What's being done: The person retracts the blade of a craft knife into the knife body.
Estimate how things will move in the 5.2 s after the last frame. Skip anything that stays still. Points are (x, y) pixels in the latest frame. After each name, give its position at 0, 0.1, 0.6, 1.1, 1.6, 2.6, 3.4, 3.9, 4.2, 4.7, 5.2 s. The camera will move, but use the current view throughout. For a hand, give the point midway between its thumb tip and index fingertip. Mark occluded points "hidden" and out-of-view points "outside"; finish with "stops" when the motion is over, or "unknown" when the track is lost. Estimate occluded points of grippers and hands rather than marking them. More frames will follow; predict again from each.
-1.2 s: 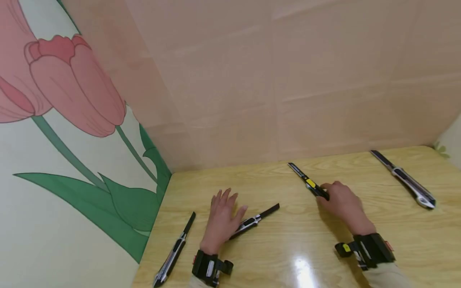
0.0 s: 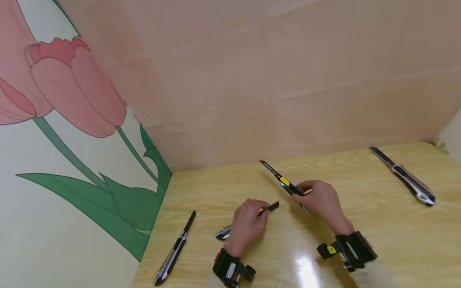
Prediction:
black craft knife with yellow slider: (290, 188) (286, 186) (271, 174) (274, 177) (281, 177) (287, 182) (289, 185) stops
left hand: (281, 208) (286, 207) (295, 203) (295, 204) (294, 204) (295, 208) (298, 211) stops
right hand: (306, 192) (301, 190) (287, 178) (288, 181) (294, 181) (297, 174) stops

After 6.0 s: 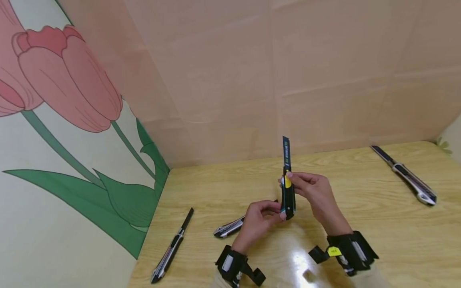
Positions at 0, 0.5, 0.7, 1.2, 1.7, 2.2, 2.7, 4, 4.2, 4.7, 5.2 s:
right hand: (299, 173) (297, 174) (296, 175) (295, 175) (295, 176) (295, 177) (293, 178) stops

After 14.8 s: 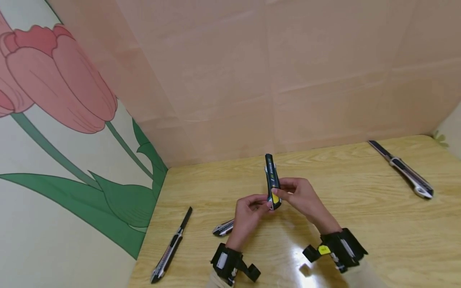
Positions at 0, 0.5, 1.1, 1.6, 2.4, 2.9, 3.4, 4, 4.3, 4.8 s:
black craft knife with yellow slider: (273, 182) (273, 182) (272, 183) (273, 183) (273, 184) (278, 185) (288, 192) (294, 201) (299, 206) (301, 210)
left hand: (283, 201) (283, 201) (283, 201) (283, 202) (283, 202) (289, 204) (299, 210) (307, 219) (310, 223) (312, 228)
right hand: (285, 187) (284, 188) (284, 189) (285, 191) (284, 191) (292, 182) (301, 182) (305, 193) (310, 198) (311, 203)

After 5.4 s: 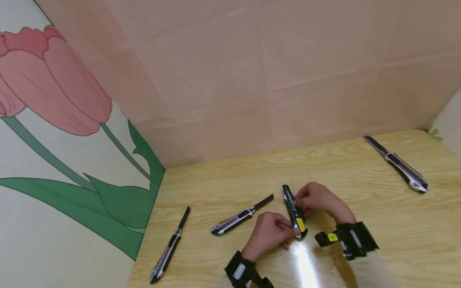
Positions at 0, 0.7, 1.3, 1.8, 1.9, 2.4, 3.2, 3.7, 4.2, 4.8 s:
silver and black craft knife: (240, 218) (240, 218) (240, 218) (241, 218) (241, 218) (242, 210) (254, 193) (263, 185) stops
left hand: (309, 230) (304, 229) (252, 204) (251, 219) (252, 221) (253, 215) (267, 195) (271, 198) (276, 204) (277, 206)
right hand: (307, 204) (308, 205) (311, 201) (310, 195) (310, 194) (288, 190) (266, 186) (275, 174) stops

